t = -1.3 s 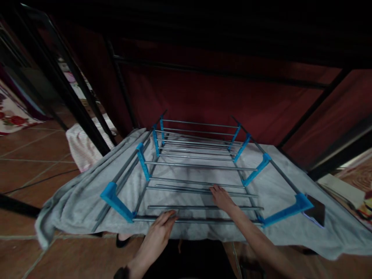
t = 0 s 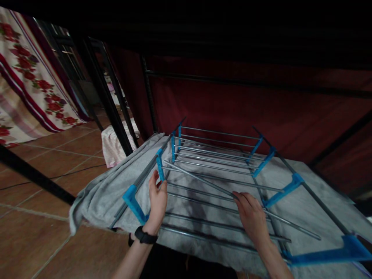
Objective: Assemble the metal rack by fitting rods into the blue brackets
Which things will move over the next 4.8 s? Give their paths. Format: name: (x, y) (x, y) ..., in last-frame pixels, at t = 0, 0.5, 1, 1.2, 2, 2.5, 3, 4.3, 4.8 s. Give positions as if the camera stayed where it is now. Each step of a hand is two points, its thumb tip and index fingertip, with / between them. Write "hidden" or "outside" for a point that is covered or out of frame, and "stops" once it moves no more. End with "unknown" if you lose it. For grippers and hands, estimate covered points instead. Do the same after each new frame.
long silver metal rod: (228, 193) (228, 181) (232, 173) (227, 173) (225, 169) (231, 171) (223, 171) (235, 167) (242, 167)
left hand: (164, 180)/(157, 171) (163, 162)/(159, 153) (162, 162)/(162, 154) (161, 162)/(161, 154) (161, 163)/(161, 156) (162, 160)/(162, 155) (161, 162)/(159, 156) (162, 160)/(160, 157) (200, 177)/(201, 165)
right hand: (237, 201)/(232, 194) (232, 183)/(228, 179) (232, 178)/(228, 172) (232, 177)/(227, 171) (229, 175)/(223, 169) (233, 176)/(227, 171) (233, 178)/(226, 171) (229, 171)/(224, 166) (227, 172)/(223, 167)

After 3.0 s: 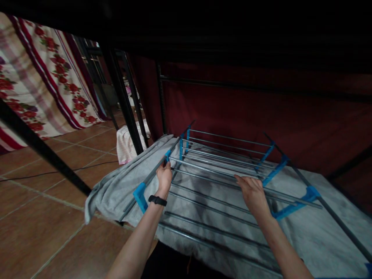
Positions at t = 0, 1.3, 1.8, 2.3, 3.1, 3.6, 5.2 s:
long silver metal rod: (230, 177) (228, 173) (227, 172) (225, 169) (227, 170) (222, 174) (222, 170)
left hand: (169, 163)/(168, 157) (169, 161)/(168, 158) (206, 181)/(208, 169) (306, 200)/(300, 196) (306, 193)/(298, 195) (304, 195)/(302, 196) (302, 196)/(300, 197)
right hand: (240, 185)/(233, 177) (236, 177)/(231, 172) (234, 178)/(230, 173) (230, 179)/(228, 173) (293, 235)/(276, 219) (320, 205)/(305, 194) (322, 207)/(310, 199)

